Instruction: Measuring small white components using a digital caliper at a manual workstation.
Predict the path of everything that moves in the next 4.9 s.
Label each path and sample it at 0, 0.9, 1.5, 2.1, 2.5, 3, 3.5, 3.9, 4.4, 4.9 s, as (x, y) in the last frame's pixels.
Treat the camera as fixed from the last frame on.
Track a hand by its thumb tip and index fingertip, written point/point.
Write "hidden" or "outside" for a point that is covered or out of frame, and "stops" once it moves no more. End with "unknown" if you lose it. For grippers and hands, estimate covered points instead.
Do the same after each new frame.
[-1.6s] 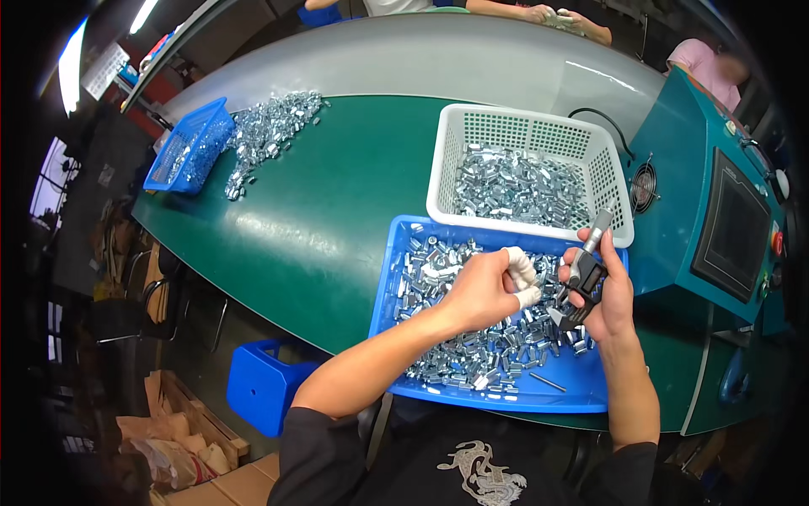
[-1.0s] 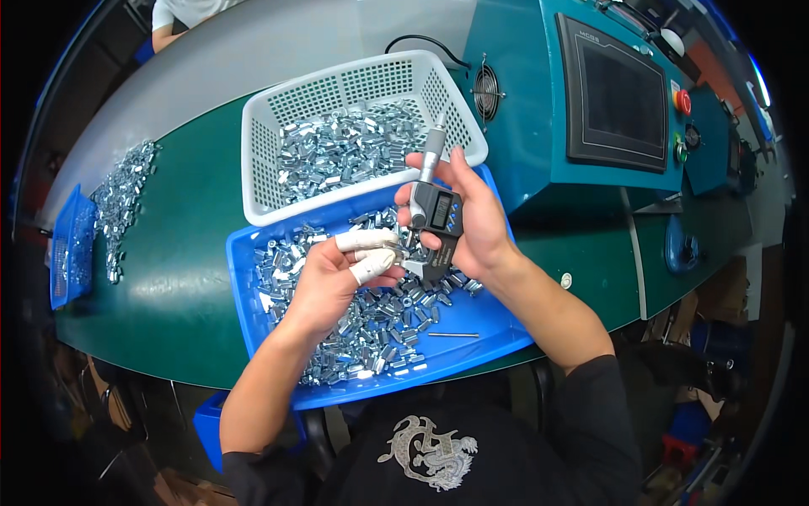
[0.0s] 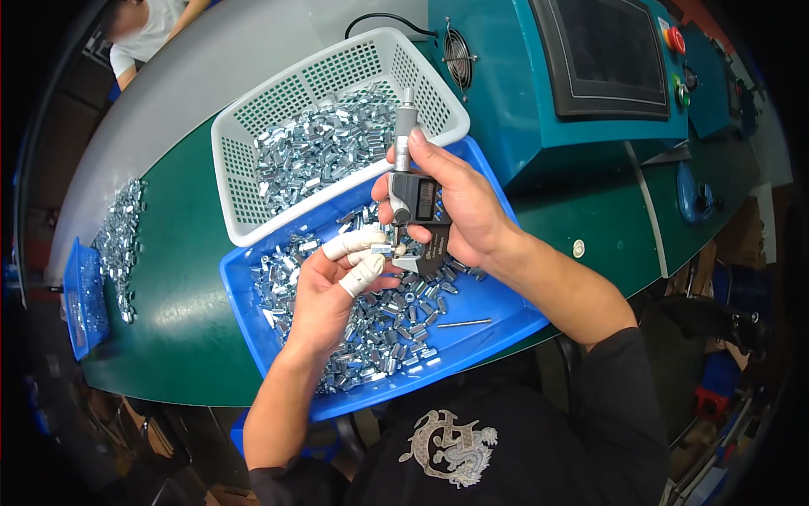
left hand: (377, 256)/(383, 237) (381, 261)/(385, 242) (385, 263)/(387, 241) (337, 228)/(330, 214) (341, 267)/(338, 248) (344, 281)/(351, 267) (391, 262)/(387, 240) stops

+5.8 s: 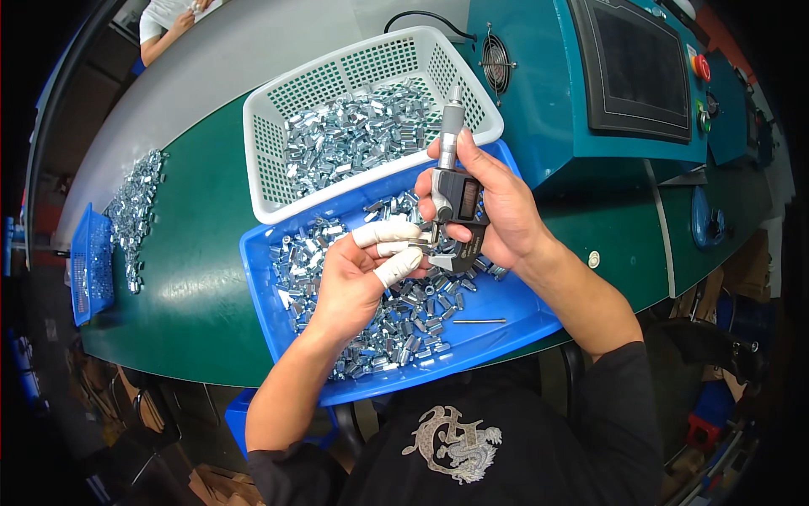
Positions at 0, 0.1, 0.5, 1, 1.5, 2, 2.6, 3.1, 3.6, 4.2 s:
small silver metal sleeve: (422, 243) (422, 243) (426, 242) (423, 242) (406, 233) hidden hidden hidden hidden hidden
left hand: (416, 253)/(417, 230) (416, 253)/(417, 230) (418, 255)/(419, 229) (416, 255)/(417, 230) (399, 243)/(396, 222) (400, 270)/(389, 253) (414, 255)/(407, 242) (412, 258)/(418, 238) stops

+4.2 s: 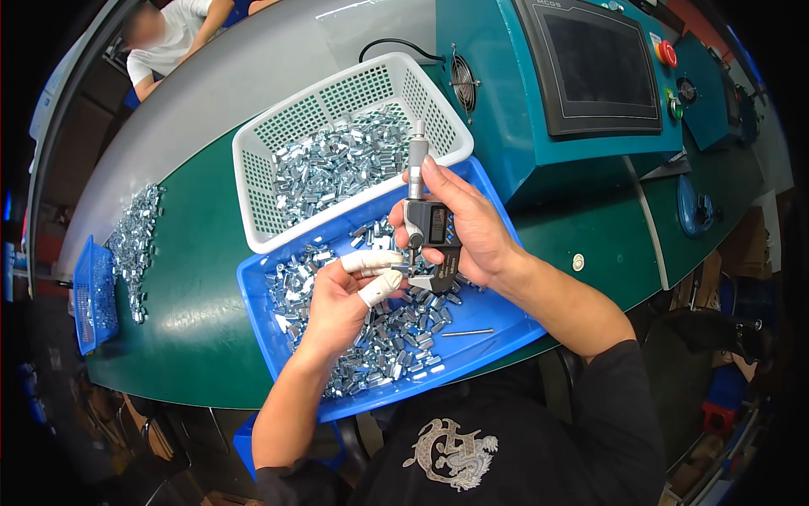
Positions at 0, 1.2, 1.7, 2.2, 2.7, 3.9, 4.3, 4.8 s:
small silver metal sleeve: hidden hidden hidden (399, 255) (405, 263) hidden (409, 267) (410, 268)
left hand: (395, 277)/(398, 260) (395, 307)/(394, 293) (399, 304)/(392, 294) (394, 267)/(397, 245) (400, 271)/(403, 253) unknown

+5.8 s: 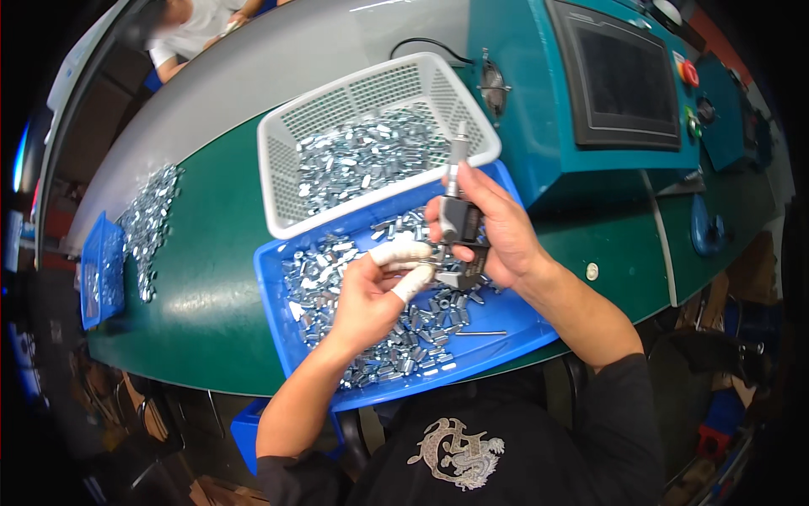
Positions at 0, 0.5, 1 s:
digital micrometer: (460, 220) (472, 222) (437, 262)
left hand: (428, 273)/(429, 252) (374, 221)/(360, 195) (437, 241)/(446, 230)
right hand: (470, 163)/(446, 180) (480, 164)/(444, 176) (430, 201)/(419, 187)

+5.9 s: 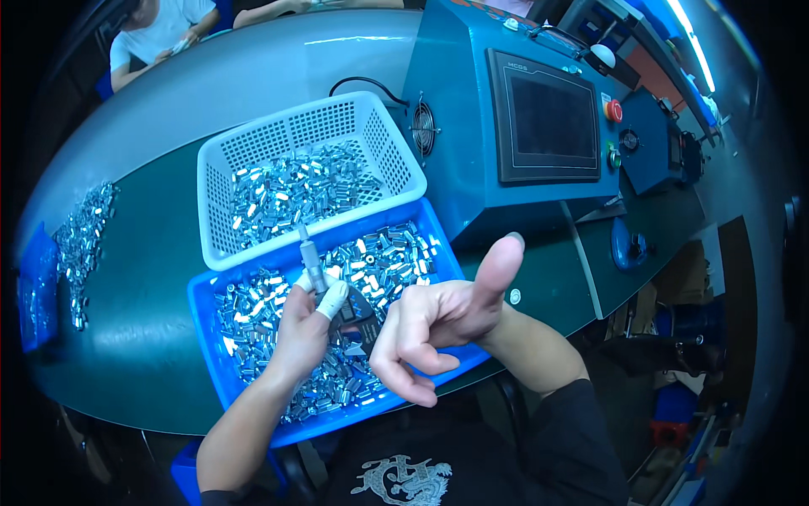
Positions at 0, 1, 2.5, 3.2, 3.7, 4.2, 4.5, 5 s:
digital micrometer: (339, 304) (330, 295) (348, 266) (371, 237) (365, 244) (372, 243) stops
left hand: (343, 284)/(342, 284) (331, 274)/(329, 265) (255, 255)/(272, 236) (333, 308)/(329, 295) (342, 314)/(340, 301) (332, 288)/(336, 273) (331, 289)/(335, 273) (336, 295)/(340, 274)
right hand: (528, 228)/(463, 365) (328, 234)/(318, 237) (358, 195)/(309, 224) (395, 174)/(355, 192) (387, 177)/(342, 200) (400, 182)/(348, 196) (398, 182)/(344, 192) (391, 189)/(347, 201)

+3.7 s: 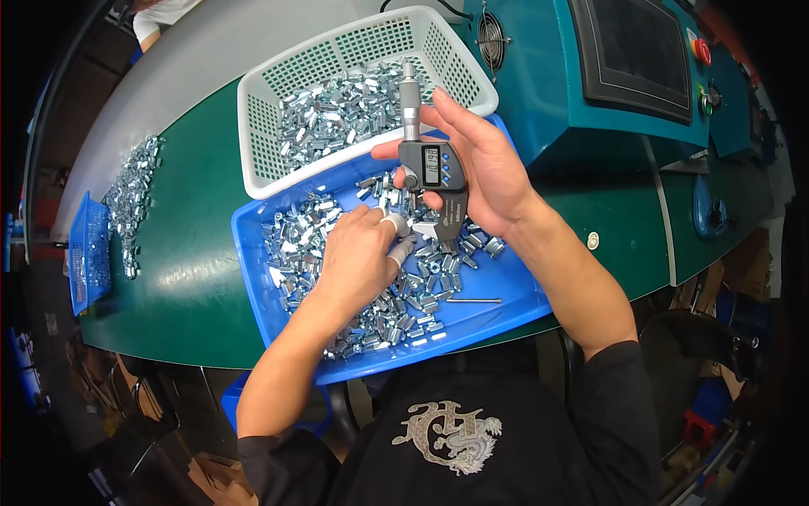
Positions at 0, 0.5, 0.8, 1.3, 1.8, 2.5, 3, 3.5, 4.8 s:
digital micrometer: (426, 166) (434, 166) (435, 166) (437, 169) (437, 171) (438, 173) (441, 165) (443, 168) (438, 175)
small silver metal sleeve: hidden hidden hidden hidden hidden hidden hidden (414, 245) (399, 222)
left hand: (403, 246)/(400, 231) (388, 216)/(394, 199) (387, 217)/(393, 199) (391, 224)/(398, 201) (393, 226)/(399, 203) (376, 213)/(373, 195) (408, 260)/(407, 241) (411, 257)/(410, 237) (396, 233)/(396, 210)
right hand: (449, 89)/(399, 118) (466, 95)/(404, 112) (463, 95)/(400, 109) (455, 103)/(404, 118) (456, 102)/(412, 124) (452, 104)/(409, 131) (456, 97)/(422, 125) (451, 101)/(423, 128) (455, 109)/(416, 127)

